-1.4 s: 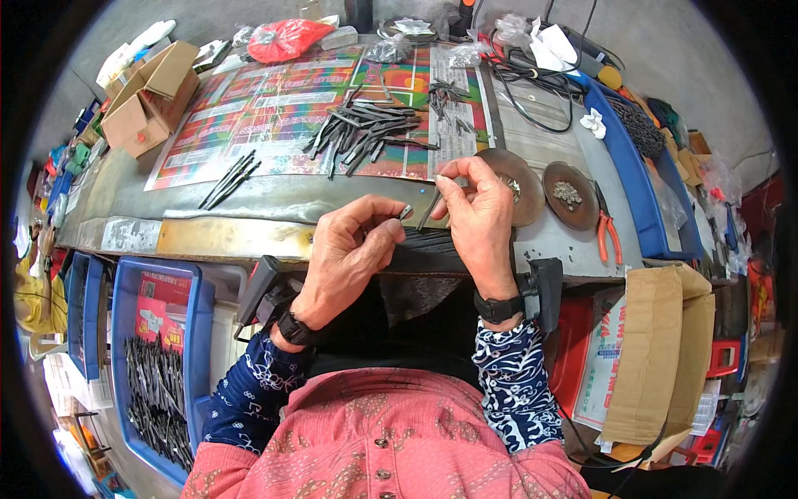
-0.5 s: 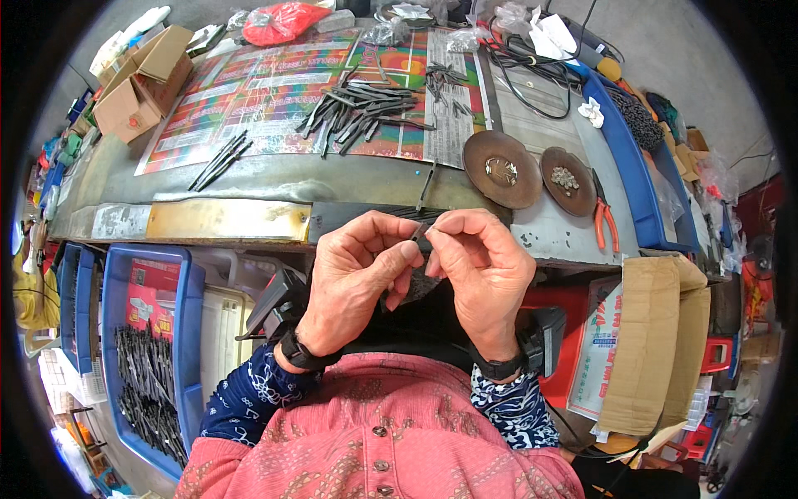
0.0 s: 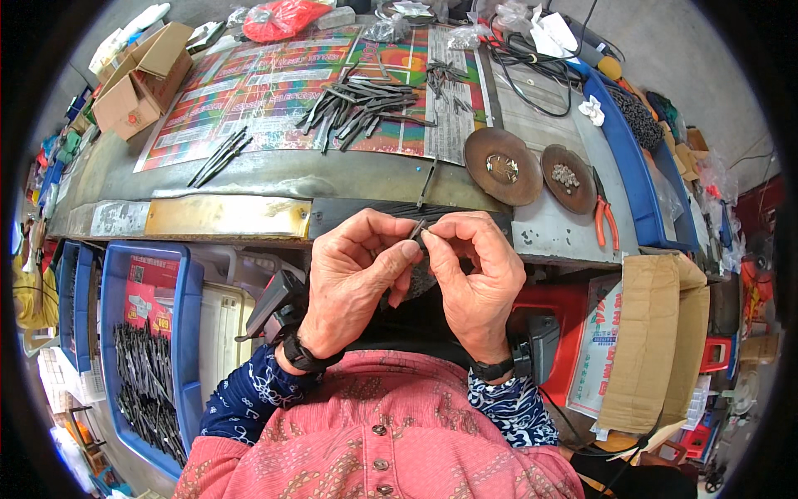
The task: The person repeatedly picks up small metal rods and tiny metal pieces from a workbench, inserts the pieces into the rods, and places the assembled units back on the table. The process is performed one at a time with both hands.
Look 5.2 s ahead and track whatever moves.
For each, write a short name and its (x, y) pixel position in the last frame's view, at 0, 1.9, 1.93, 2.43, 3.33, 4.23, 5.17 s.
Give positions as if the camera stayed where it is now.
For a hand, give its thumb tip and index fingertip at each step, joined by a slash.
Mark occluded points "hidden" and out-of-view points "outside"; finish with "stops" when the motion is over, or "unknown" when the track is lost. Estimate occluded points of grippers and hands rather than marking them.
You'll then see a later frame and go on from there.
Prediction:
thin black metal rod: (414, 233) hidden hidden hidden (425, 224) (430, 249) (425, 245)
left hand: (411, 243)/(412, 230) (415, 261)/(430, 242) (417, 260)/(433, 242) (397, 238)/(413, 225) (416, 233)/(422, 219) (419, 258)/(428, 246) (412, 259)/(420, 242)
right hand: (430, 236)/(438, 230) (432, 249)/(435, 240) (434, 249)/(436, 240) (542, 204)/(550, 201) (539, 209)/(544, 203) (437, 256)/(448, 243) (426, 252)/(443, 245)

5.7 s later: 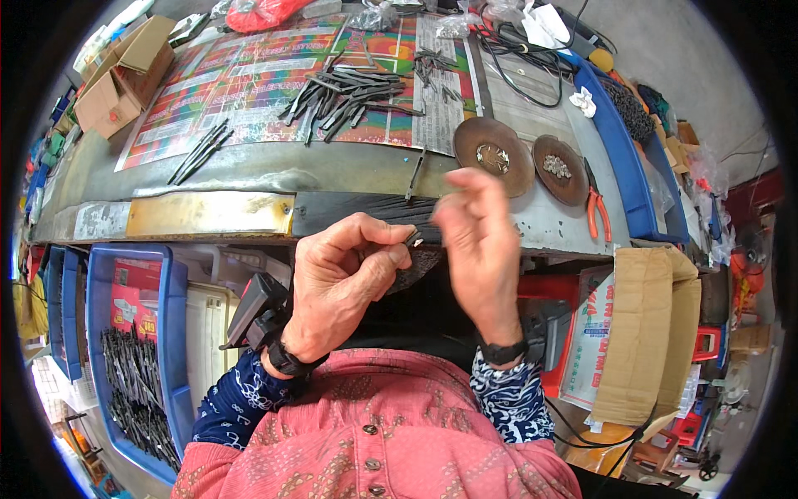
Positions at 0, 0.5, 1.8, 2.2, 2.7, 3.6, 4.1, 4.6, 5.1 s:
thin black metal rod: (409, 238) (382, 214) (373, 197) (391, 216) (406, 237) (405, 259) (408, 260) (412, 246) (398, 214)
short flat metal end piece: hidden hidden (450, 119) (401, 237) (425, 257) (423, 245) (421, 251) (436, 231) (413, 201)
tiny silver metal insert: (418, 242) (389, 216) (380, 196) (398, 217) (415, 240) hidden hidden hidden hidden
left hand: (395, 252)/(406, 234) (372, 226)/(382, 211) (365, 208)/(368, 196) (388, 227)/(391, 214) (398, 245)/(403, 237) (401, 271)/(397, 263) (400, 274)/(395, 271) (408, 260)/(402, 246) (389, 225)/(392, 214)
right hand: (427, 213)/(450, 178) (456, 171)/(471, 157) (461, 127)/(461, 120) (414, 242)/(410, 228) (438, 244)/(440, 231) (430, 227)/(435, 228) (424, 228)/(436, 239) (485, 226)/(493, 227) (590, 210)/(608, 200)

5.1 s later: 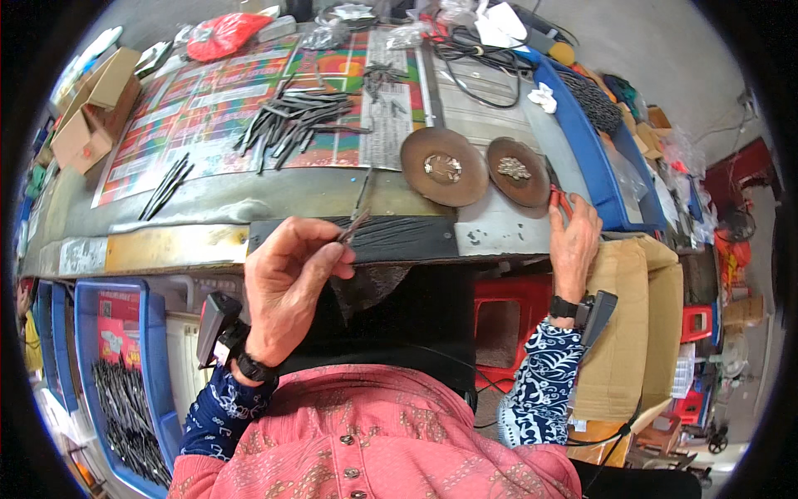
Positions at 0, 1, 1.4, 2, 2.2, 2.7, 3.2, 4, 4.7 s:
thin black metal rod: (344, 236) (347, 227) (350, 226) (353, 225) (347, 223) (330, 240) (295, 248) (301, 225) (180, 176)
orange-handled pliers: (556, 196) (381, 231) (372, 227) (385, 231) (454, 209) (568, 207) (574, 206) (570, 199) (564, 200)
short flat metal end piece: (358, 222) hidden hidden (365, 218) (360, 210) (342, 223) (308, 240) (312, 217) hidden
left hand: (336, 248)/(339, 236) (341, 237)/(338, 228) (344, 235)/(340, 229) (345, 236)/(342, 231) (338, 234)/(337, 223) (319, 250)/(327, 238) (278, 260)/(283, 249) (285, 235)/(285, 231) (184, 187)/(184, 186)
right hand: (555, 208)/(573, 196) (408, 247)/(418, 224) (393, 244)/(404, 221) (395, 253)/(406, 238) (438, 244)/(454, 231) (554, 217)/(562, 232) (566, 213)/(577, 217) (563, 205)/(576, 209) (558, 204)/(575, 210)

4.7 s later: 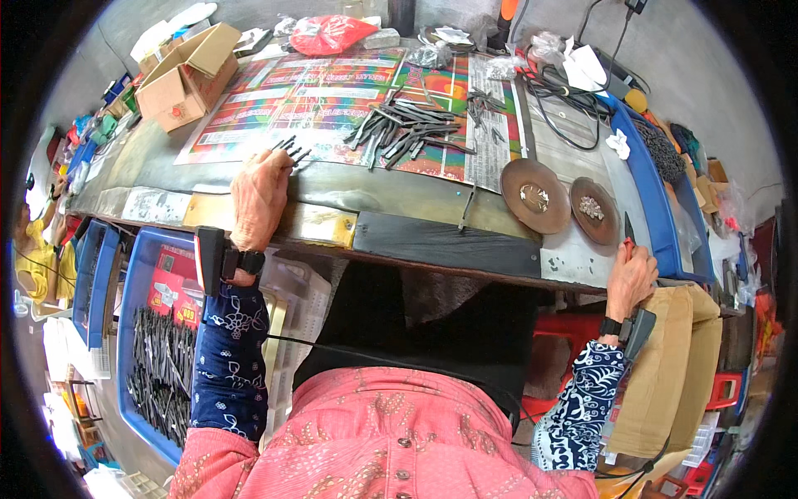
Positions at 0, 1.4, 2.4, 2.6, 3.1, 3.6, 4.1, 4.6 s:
thin black metal rod: (468, 208) (483, 213) (458, 221) (458, 234) (470, 254) (470, 261) stops
left hand: (286, 166)/(285, 165) (449, 212)/(464, 204) (445, 235)/(447, 228) (448, 245)/(450, 237) (456, 267)/(459, 254) (457, 274)/(462, 260) (456, 277)/(459, 260) (460, 281)/(462, 267)
right hand: (623, 247)/(636, 255) (582, 237)/(592, 230) (525, 230)/(534, 212) (529, 230)/(534, 221) (490, 260)/(502, 257) (479, 265)/(493, 264) (478, 266)/(490, 263) (477, 262)/(481, 251)

